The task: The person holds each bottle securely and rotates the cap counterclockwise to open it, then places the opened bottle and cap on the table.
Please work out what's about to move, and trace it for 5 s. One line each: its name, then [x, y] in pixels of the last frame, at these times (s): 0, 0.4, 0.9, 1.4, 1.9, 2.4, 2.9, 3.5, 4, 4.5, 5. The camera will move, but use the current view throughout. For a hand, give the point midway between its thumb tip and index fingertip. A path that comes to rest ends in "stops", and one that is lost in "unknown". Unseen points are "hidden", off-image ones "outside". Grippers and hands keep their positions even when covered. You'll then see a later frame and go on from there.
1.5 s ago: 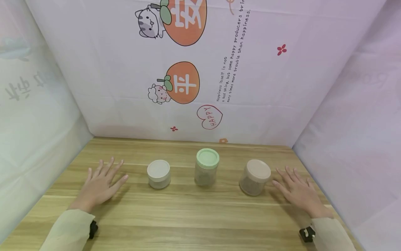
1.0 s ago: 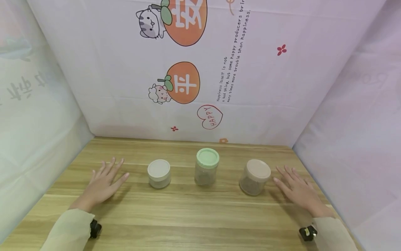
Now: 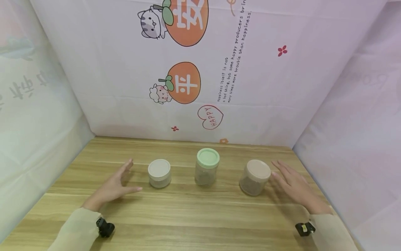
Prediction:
left hand: [140, 172] [147, 174] [152, 172] [160, 172] stops
right hand: [277, 166] [271, 162] [258, 157] [242, 154] [217, 153] [187, 159] [167, 166] [160, 168] stops

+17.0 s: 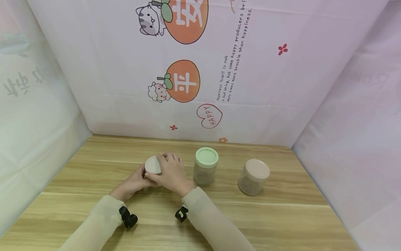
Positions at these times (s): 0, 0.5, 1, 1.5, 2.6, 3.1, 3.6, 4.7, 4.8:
white screw lid: [155, 165] [154, 165] [153, 167] [155, 173] [159, 193] [157, 198] [153, 205] [150, 209] [151, 208]
right hand: [155, 164] [154, 164] [153, 165] [155, 172] [161, 192] [161, 198] [157, 204] [157, 208] [157, 208]

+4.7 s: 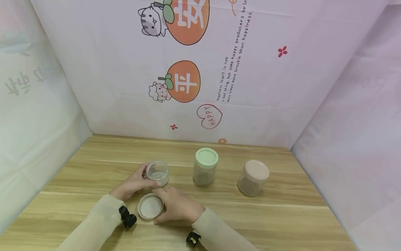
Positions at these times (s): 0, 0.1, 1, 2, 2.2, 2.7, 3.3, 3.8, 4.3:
left hand: [161, 173] [161, 173] [161, 174] [186, 164] [195, 165] [205, 163] [208, 163] stops
right hand: [156, 206] [157, 206] [171, 196] [197, 174] [203, 168] [211, 159] [211, 155] [208, 157] [207, 157]

